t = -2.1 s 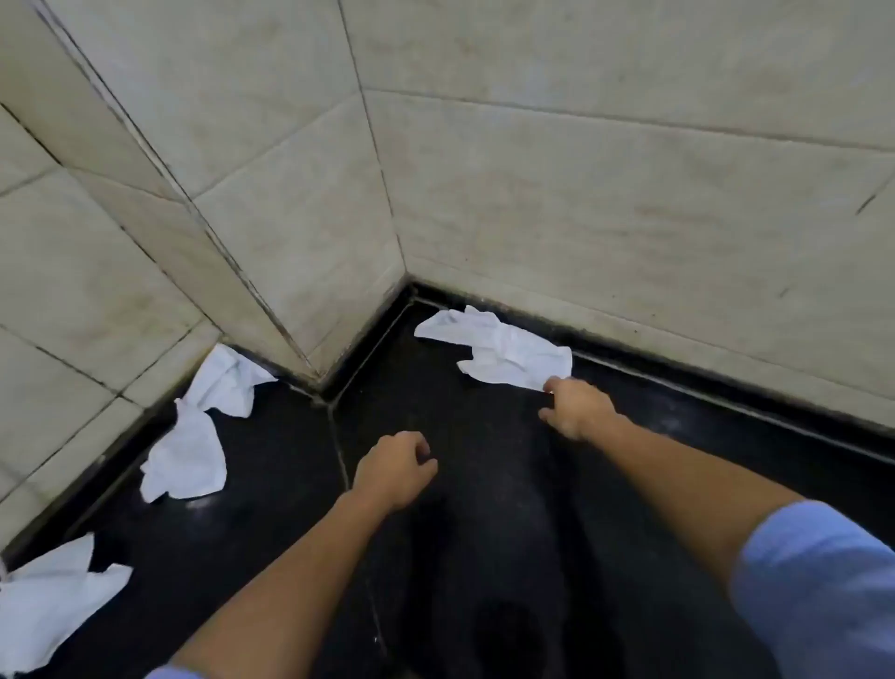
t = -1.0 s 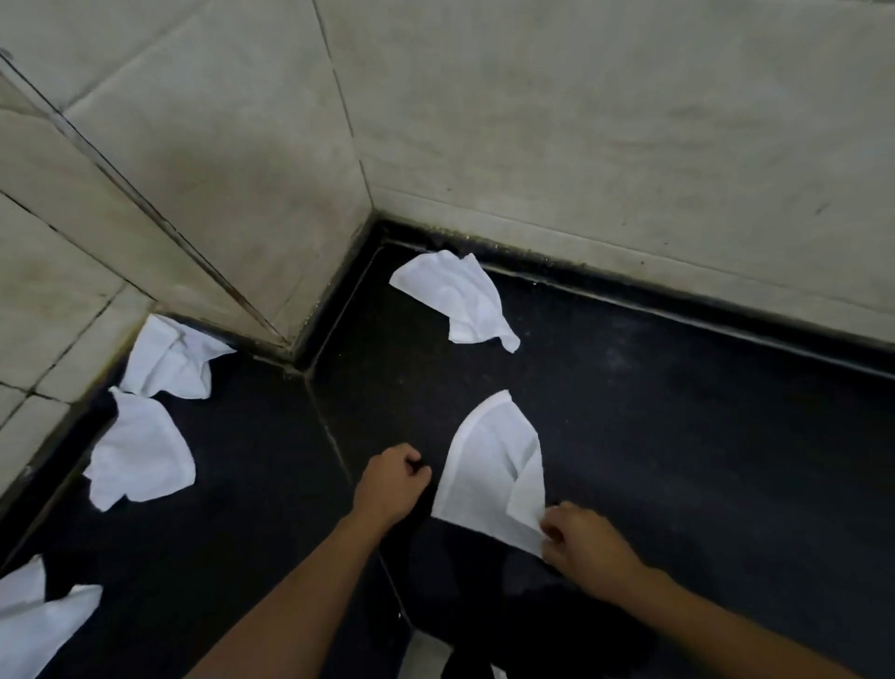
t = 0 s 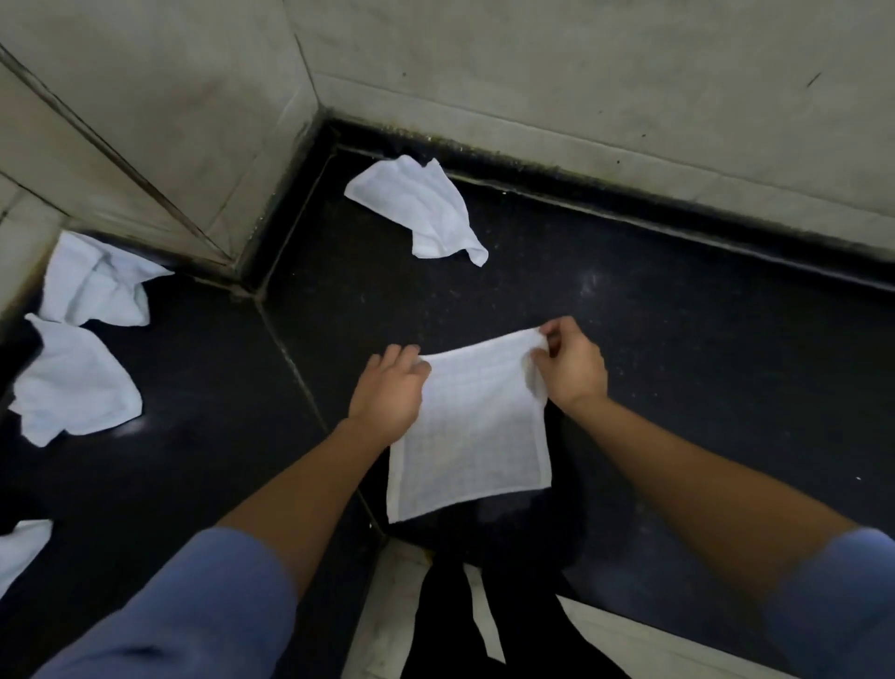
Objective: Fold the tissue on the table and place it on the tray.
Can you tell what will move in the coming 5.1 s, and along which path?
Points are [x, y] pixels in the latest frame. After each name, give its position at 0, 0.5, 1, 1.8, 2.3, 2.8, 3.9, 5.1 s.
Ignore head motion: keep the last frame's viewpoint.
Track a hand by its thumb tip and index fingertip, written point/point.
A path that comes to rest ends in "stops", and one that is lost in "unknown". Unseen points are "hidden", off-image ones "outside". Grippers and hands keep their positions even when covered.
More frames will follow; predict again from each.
white cloth tissue: [470, 424] [464, 416] [479, 442] [482, 427] [480, 429] [482, 431] [434, 428] [571, 461]
left hand: [411, 380]/[423, 361] [454, 494]/[446, 491] [397, 548]/[402, 541] [407, 390]/[404, 388] [416, 458]/[413, 463] [409, 467]/[413, 436] [417, 454]/[413, 415] [428, 435]/[432, 393]
right hand: [535, 347]/[542, 332] [555, 526]/[542, 496] [559, 509]/[560, 505] [550, 398]/[553, 389] [542, 465]/[540, 465] [545, 429]/[563, 417] [460, 450]/[460, 417] [567, 452]/[569, 420]

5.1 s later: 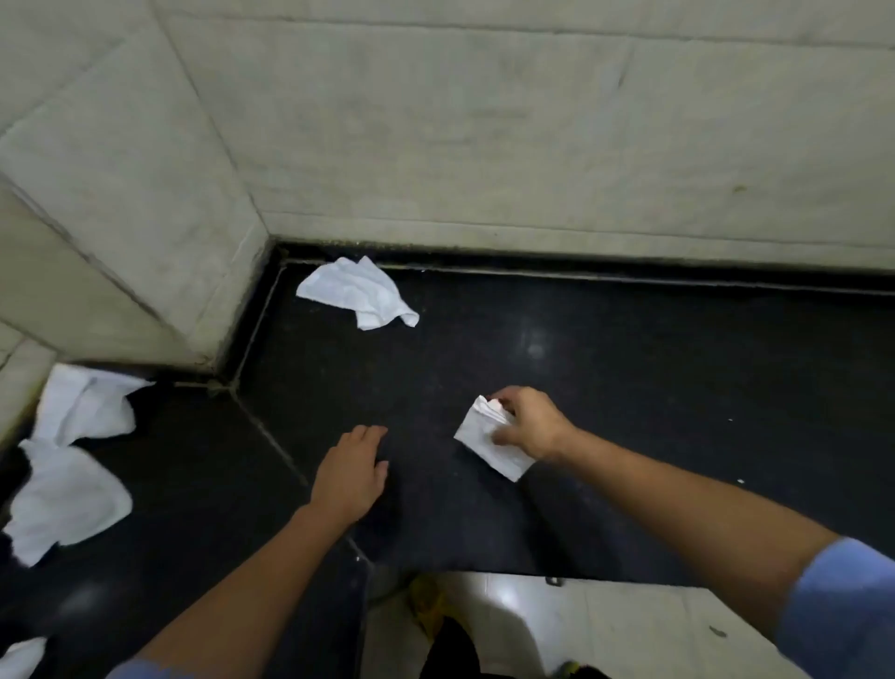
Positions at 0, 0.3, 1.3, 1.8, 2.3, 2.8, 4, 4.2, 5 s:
white cloth tissue: [492, 438] [765, 486] outside outside outside outside outside hidden hidden
left hand: [387, 457]/[385, 424] [591, 448]/[591, 426] outside outside outside outside outside outside outside
right hand: [493, 439]/[491, 416] [749, 461]/[782, 483] outside outside outside outside outside outside [730, 652]/[678, 605]

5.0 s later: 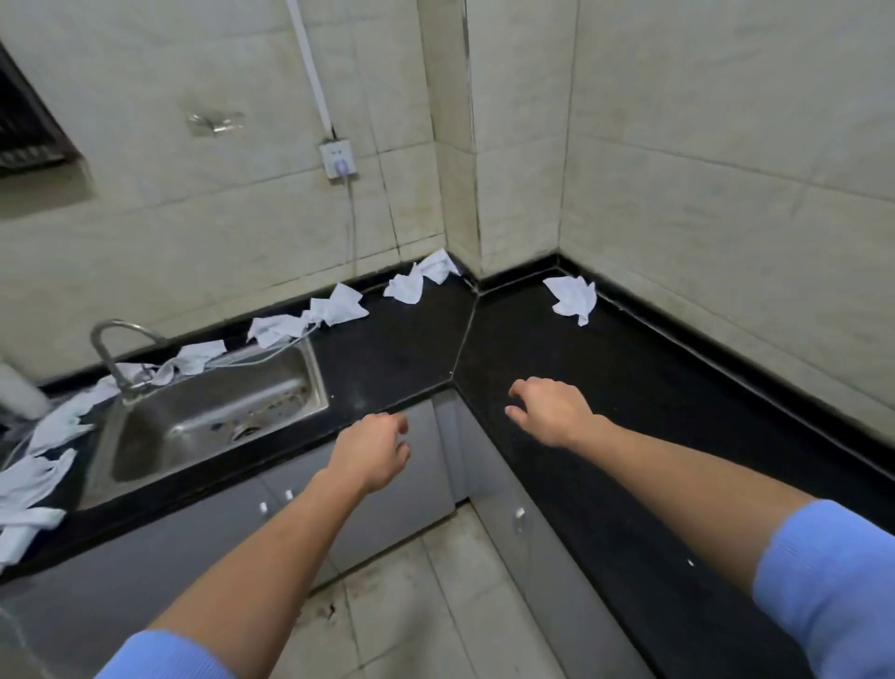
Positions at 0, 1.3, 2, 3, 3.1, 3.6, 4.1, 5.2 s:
white cloth tissue: [572, 297] [565, 282] [537, 336] [540, 365] [539, 356] [540, 364] [541, 349] [546, 361]
left hand: [406, 436]/[406, 423] [476, 307]/[478, 309] [494, 331]/[496, 332] [505, 352]/[525, 339] [505, 349]/[517, 342] [474, 381]/[490, 377] [505, 339]/[508, 343] [505, 359]/[515, 351]
right hand: [507, 406]/[514, 395] [569, 306]/[583, 302] [535, 376]/[534, 366] [599, 354]/[611, 347] [580, 347]/[593, 340] [535, 423]/[542, 408] [571, 376]/[571, 376] [579, 379]/[587, 385]

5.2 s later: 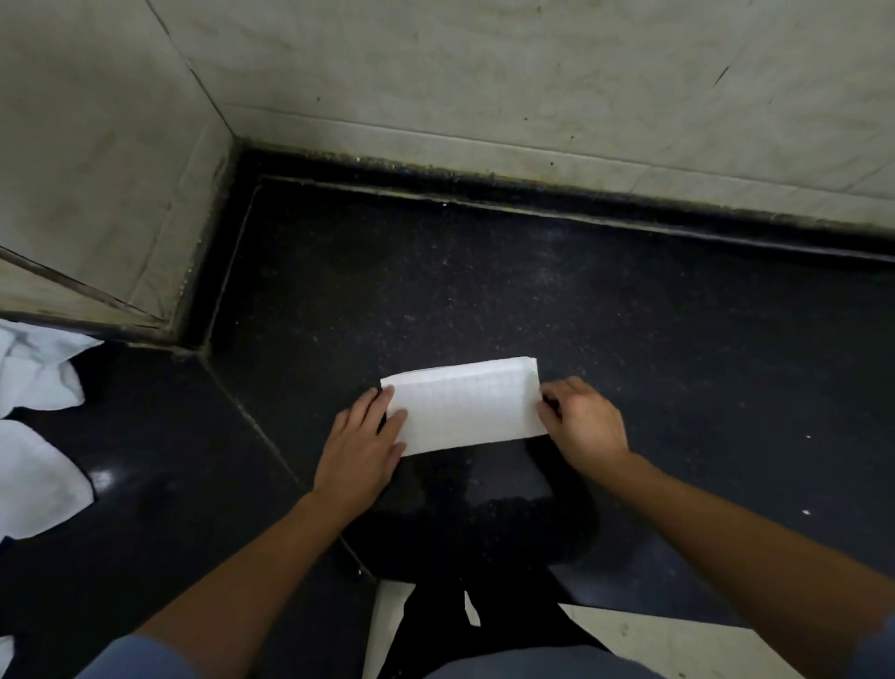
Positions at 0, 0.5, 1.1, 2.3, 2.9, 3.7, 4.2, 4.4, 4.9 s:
white cloth tissue: [464, 406] [440, 408] [419, 408] [422, 410] [758, 461] outside outside outside outside
left hand: [395, 449]/[394, 420] [360, 457]/[348, 426] [377, 435]/[377, 413] [359, 457]/[351, 422] [552, 401]/[553, 367] outside outside outside outside
right hand: [541, 403]/[546, 393] [471, 385]/[478, 381] [435, 420]/[438, 422] [426, 390]/[425, 362] [738, 408]/[764, 417] outside outside outside outside

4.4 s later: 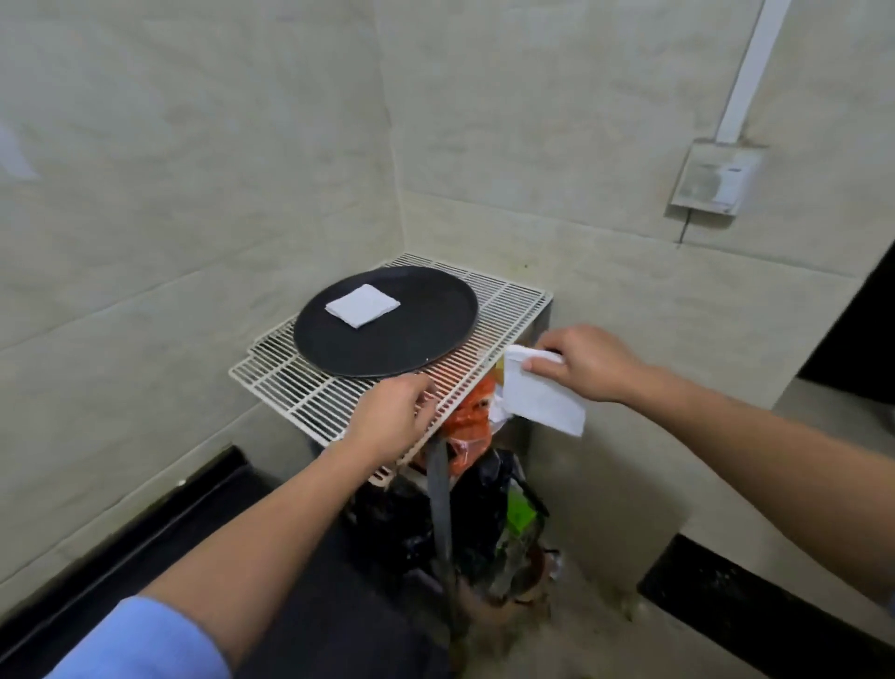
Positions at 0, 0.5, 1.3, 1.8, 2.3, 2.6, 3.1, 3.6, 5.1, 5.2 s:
white cloth tissue: [541, 392] [445, 286] [368, 288] [368, 288] [367, 289] [373, 284] [363, 309] hidden hidden hidden
left hand: [435, 397]/[433, 392] [401, 318]/[395, 307] [353, 314]/[349, 314] [352, 318]/[350, 319] [355, 321]/[353, 323] [318, 353]/[314, 355] outside unknown
right hand: [522, 358]/[538, 361] [426, 272]/[427, 276] [346, 294]/[343, 294] [350, 289]/[345, 277] [365, 296]/[352, 294] [333, 288]/[327, 287] [161, 612]/[160, 608] unknown

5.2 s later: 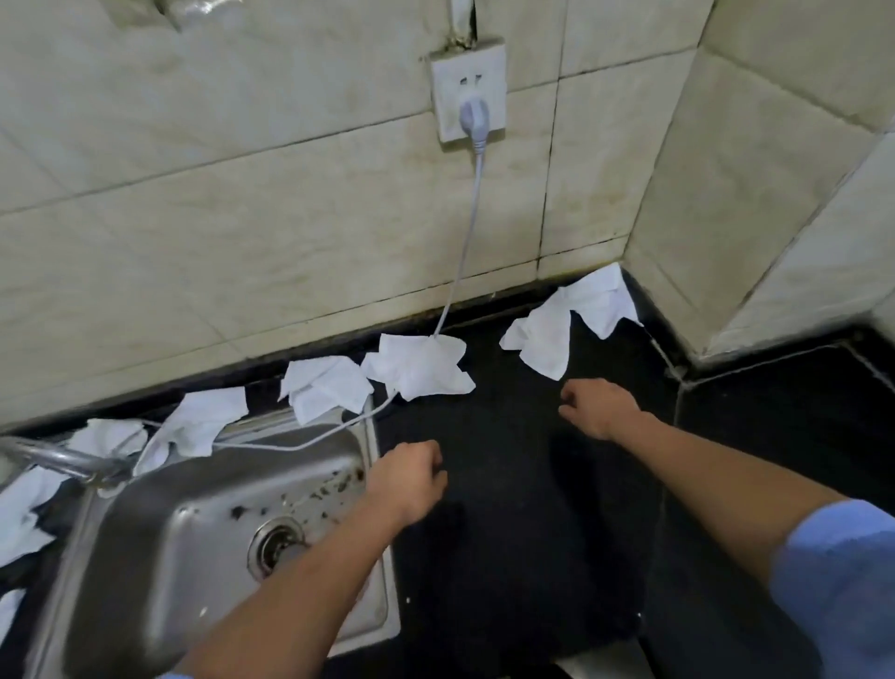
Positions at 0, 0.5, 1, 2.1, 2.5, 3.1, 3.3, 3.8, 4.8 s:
white cloth tissue: [541, 336] [534, 340] [519, 462] [533, 472] [534, 489] [532, 495] [537, 511] [539, 506] [539, 502]
left hand: [441, 469]/[437, 464] [406, 472]/[399, 468] [444, 474]/[442, 471] [487, 446]/[452, 437] [476, 484]/[466, 462] [493, 599]/[498, 579] [461, 607]/[478, 591] [471, 472]/[473, 470] [474, 537]/[472, 539]
right hand: [561, 408]/[564, 401] [537, 371]/[537, 368] [541, 504]/[537, 499] [580, 459]/[600, 440] [606, 520]/[605, 494] [607, 601]/[606, 581] [616, 623]/[613, 602] [607, 488]/[612, 484] [615, 546]/[619, 549]

